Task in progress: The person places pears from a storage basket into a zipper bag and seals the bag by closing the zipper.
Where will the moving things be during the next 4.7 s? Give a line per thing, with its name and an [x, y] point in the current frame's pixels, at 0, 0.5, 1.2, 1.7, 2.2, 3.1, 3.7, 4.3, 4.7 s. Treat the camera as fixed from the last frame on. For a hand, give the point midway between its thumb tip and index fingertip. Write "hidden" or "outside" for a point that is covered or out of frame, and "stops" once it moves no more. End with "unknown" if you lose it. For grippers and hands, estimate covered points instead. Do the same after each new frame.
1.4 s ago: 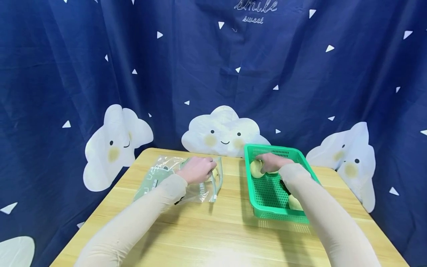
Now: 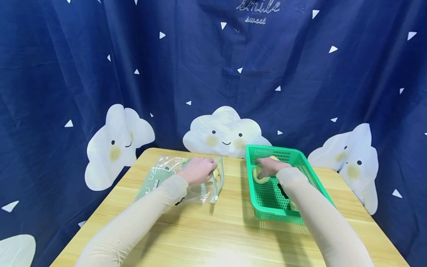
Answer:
yellow pear: [261, 174] [263, 176] [266, 174] [267, 168] [260, 163] [238, 157] [225, 166] [223, 174] hidden
right hand: [255, 171] [256, 175] [259, 172] [260, 166] [254, 161] [232, 157] [221, 166] [220, 174] unknown

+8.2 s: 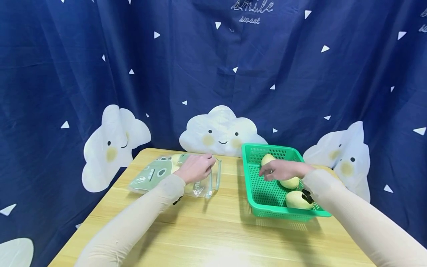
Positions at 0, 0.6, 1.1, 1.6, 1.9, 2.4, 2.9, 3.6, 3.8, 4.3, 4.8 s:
yellow pear: [298, 200] [298, 200] [298, 200] [298, 202] [298, 202] [298, 203] [292, 195] [280, 180] [273, 175] [247, 167] [230, 164]
right hand: [261, 178] [276, 189] [283, 195] [290, 199] [292, 202] [292, 202] [284, 194] [268, 177] [263, 172] [240, 165] [222, 163]

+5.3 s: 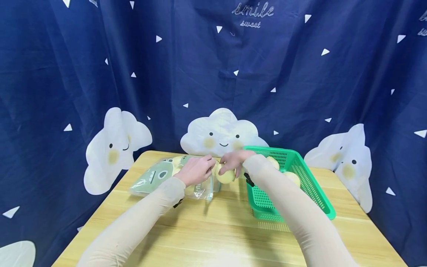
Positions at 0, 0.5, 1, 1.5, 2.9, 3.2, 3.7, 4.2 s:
yellow pear: [225, 174] [219, 180] [209, 181] hidden hidden hidden hidden hidden
right hand: [218, 170] [212, 174] [210, 174] [213, 175] [255, 159] [260, 158] [264, 158] [268, 162]

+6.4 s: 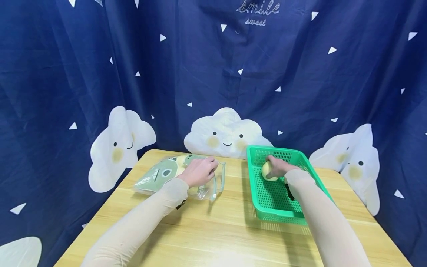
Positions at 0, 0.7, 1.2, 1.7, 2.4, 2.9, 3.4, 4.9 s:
yellow pear: [270, 171] [267, 162] [257, 157] [245, 158] [234, 166] [225, 179] [214, 181] [209, 183]
right hand: [265, 169] [263, 160] [252, 155] [238, 156] [225, 163] [218, 176] [214, 179] [213, 186]

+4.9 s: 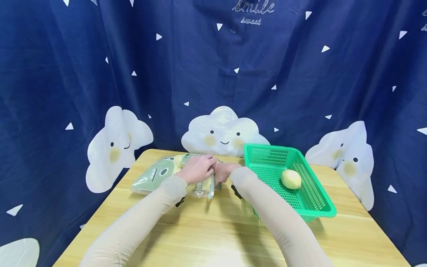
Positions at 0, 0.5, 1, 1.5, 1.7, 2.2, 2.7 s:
right hand: [210, 184] [211, 177] [213, 178] [213, 172] [214, 172] [225, 169] [242, 166]

